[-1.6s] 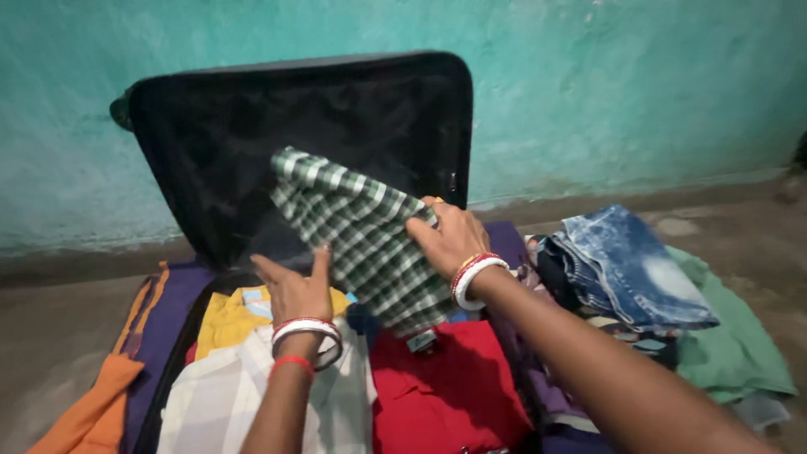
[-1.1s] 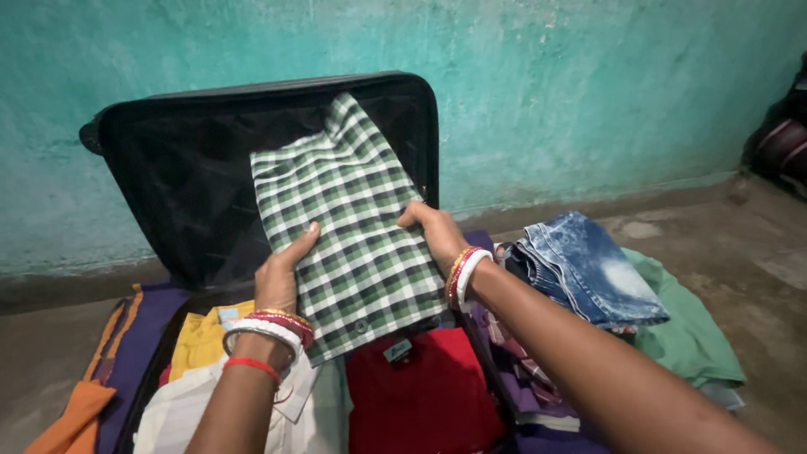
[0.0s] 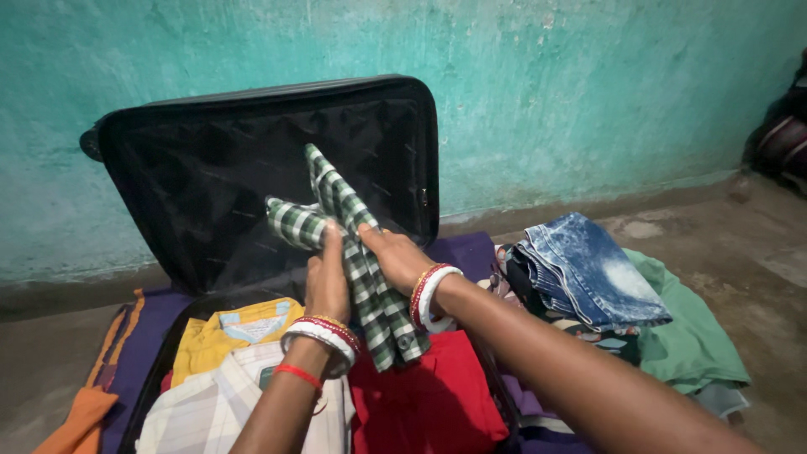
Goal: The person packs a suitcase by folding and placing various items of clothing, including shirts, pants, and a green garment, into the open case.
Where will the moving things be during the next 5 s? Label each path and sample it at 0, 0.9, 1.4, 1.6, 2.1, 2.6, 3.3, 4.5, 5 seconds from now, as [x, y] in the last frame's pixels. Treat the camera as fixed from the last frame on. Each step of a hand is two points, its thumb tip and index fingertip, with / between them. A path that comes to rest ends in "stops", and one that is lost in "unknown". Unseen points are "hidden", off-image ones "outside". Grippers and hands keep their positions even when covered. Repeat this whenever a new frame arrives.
green checked shirt: [353, 259] [372, 267] [354, 263] [355, 275] [361, 274] [373, 264] [354, 240] [338, 279] [331, 281]
left hand: [316, 223]/[341, 260] [308, 248]/[307, 249] [327, 232]/[333, 239] [345, 229]/[325, 257] [323, 243]/[314, 257] [323, 248]/[315, 255] [307, 268]/[296, 252] [273, 264]/[290, 260] [298, 262]/[310, 261]
right hand: [363, 223]/[367, 238] [426, 214]/[435, 218] [358, 222]/[365, 246] [357, 230]/[352, 248] [372, 233]/[410, 218] [391, 236]/[400, 231] [401, 264]/[409, 261] [424, 264]/[420, 245] [334, 249]/[350, 241]

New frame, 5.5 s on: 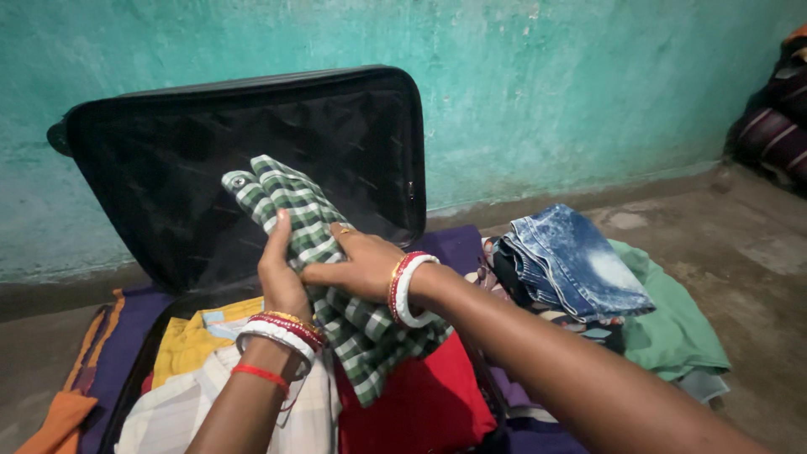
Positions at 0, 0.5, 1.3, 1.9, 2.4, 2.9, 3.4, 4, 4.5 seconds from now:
green checked shirt: [325, 265] [338, 274] [318, 273] [327, 283] [361, 275] [341, 238] [341, 233] [364, 271] [365, 290]
left hand: [279, 226]/[301, 215] [321, 241]/[327, 239] [272, 211]/[297, 237] [283, 245]/[278, 248] [283, 232]/[286, 248] [285, 267]/[276, 247] [270, 231]/[338, 266] [311, 260]/[289, 248] [306, 250]/[292, 230]
right hand: [308, 275]/[340, 224] [334, 256]/[359, 225] [335, 273]/[296, 229] [341, 254]/[338, 224] [373, 244]/[383, 224] [381, 248]/[383, 225] [390, 229]/[389, 218] [393, 215]/[384, 211] [426, 262]/[403, 249]

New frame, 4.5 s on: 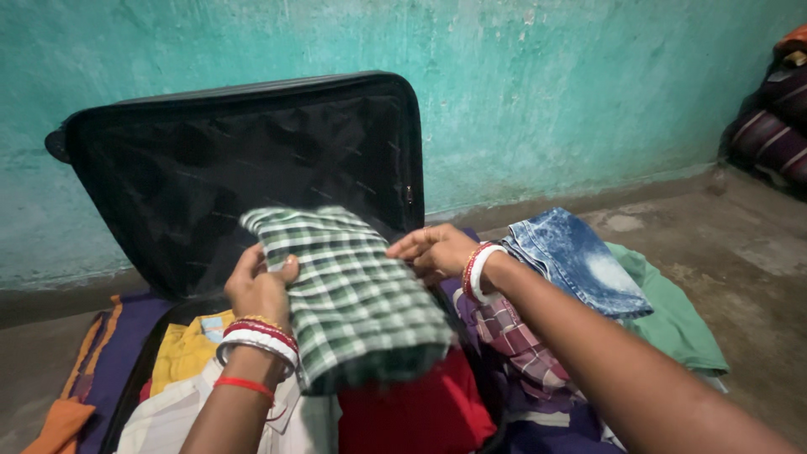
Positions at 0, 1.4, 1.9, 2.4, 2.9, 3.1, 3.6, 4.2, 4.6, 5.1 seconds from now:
green checked shirt: [353, 296] [342, 289] [345, 260] [330, 256] [328, 278] [324, 278] [340, 271] [340, 276] [334, 236] [290, 251]
left hand: [293, 257]/[279, 236] [320, 255]/[316, 235] [311, 263]/[301, 262] [316, 226]/[305, 227] [296, 231]/[295, 243] [282, 236]/[286, 258] [262, 220]/[287, 234] [228, 244]/[265, 270] [317, 213]/[339, 236] [265, 219]/[303, 222]
right hand: [414, 267]/[391, 254] [338, 270]/[336, 226] [379, 218]/[386, 203] [332, 233]/[328, 229] [334, 245]/[312, 230] [330, 246]/[326, 219] [378, 249]/[414, 231] [357, 245]/[361, 233] [343, 252]/[356, 202] [310, 294]/[298, 240]

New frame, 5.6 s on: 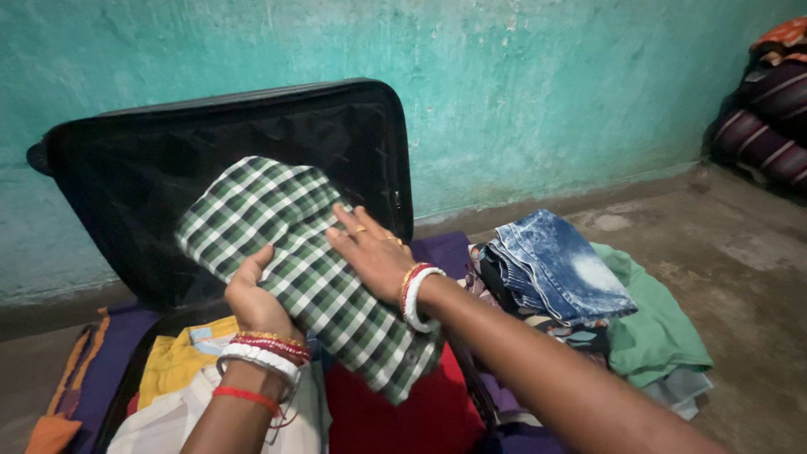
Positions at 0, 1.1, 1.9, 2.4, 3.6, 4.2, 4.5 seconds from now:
green checked shirt: [313, 271] [317, 233] [297, 280] [340, 287] [496, 222] [595, 226] [636, 231]
left hand: [257, 253]/[277, 249] [326, 217]/[359, 243] [253, 249]/[276, 264] [264, 243]/[291, 255] [471, 249]/[440, 212] [571, 248]/[538, 210] [612, 247]/[568, 218]
right hand: [330, 241]/[322, 217] [350, 257]/[343, 225] [310, 265]/[300, 257] [363, 256]/[399, 245] [524, 225]/[532, 206] [626, 224]/[623, 211] [669, 230]/[661, 220]

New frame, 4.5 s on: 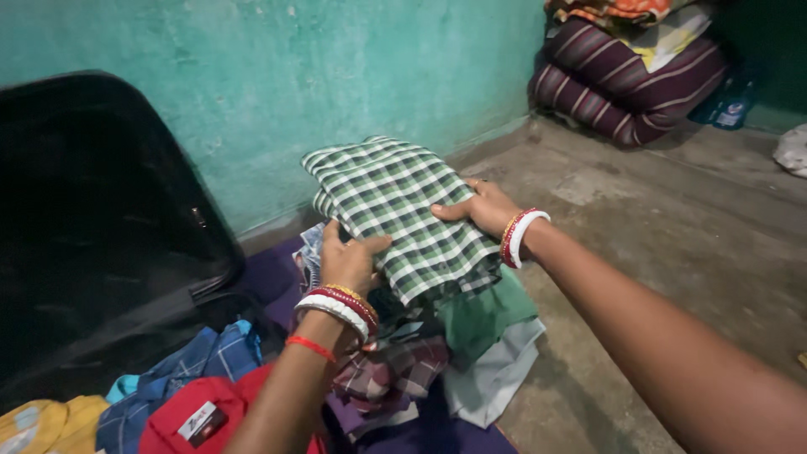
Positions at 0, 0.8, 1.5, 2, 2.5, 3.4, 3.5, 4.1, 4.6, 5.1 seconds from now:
green checked shirt: [403, 217] [467, 219] [467, 242] [471, 251] stops
left hand: [387, 239]/[349, 212] [465, 246]/[443, 218] [485, 276]/[462, 242] [467, 260]/[448, 227] [436, 284]/[416, 260] [339, 271]/[310, 241] [316, 275]/[287, 245] [139, 350]/[106, 318] outside outside
right hand: [435, 209]/[438, 194] [515, 214]/[525, 194] [503, 262]/[520, 241] [460, 256]/[466, 224] [440, 273]/[445, 233] [376, 241]/[390, 212] [351, 243]/[361, 210] [139, 338]/[152, 295] outside outside

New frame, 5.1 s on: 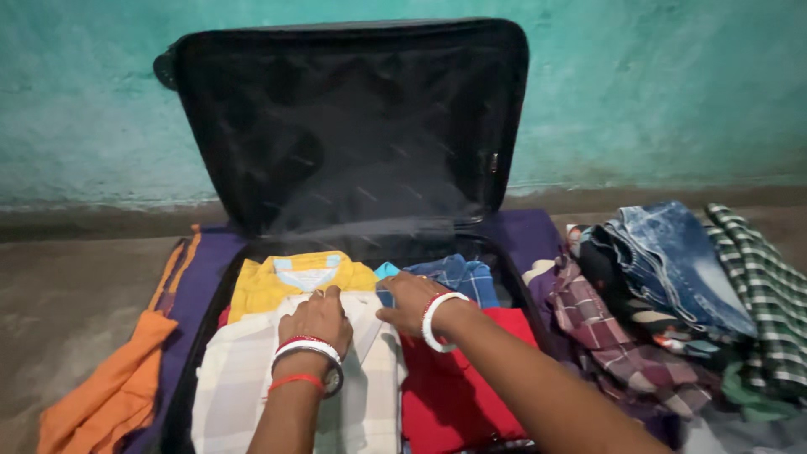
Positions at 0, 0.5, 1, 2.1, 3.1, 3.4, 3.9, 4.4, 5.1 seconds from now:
white pale-plaid shirt: [296, 378] [294, 371] [291, 368] [290, 365] [377, 228] [393, 248] [409, 259] [406, 265] [375, 254]
left hand: [338, 314]/[333, 299] [328, 327]/[324, 310] [329, 331]/[322, 312] [321, 323]/[310, 305] [323, 200]/[356, 203] [326, 218]/[355, 214] [344, 219]/[362, 229] [338, 224]/[365, 237] [276, 217]/[300, 221]
right hand: [380, 316]/[382, 283] [358, 338]/[385, 300] [341, 350]/[366, 306] [330, 324]/[349, 319] [356, 254]/[378, 215] [360, 214]/[393, 214] [388, 220]/[368, 234] [384, 227]/[386, 257] [477, 233]/[471, 252]

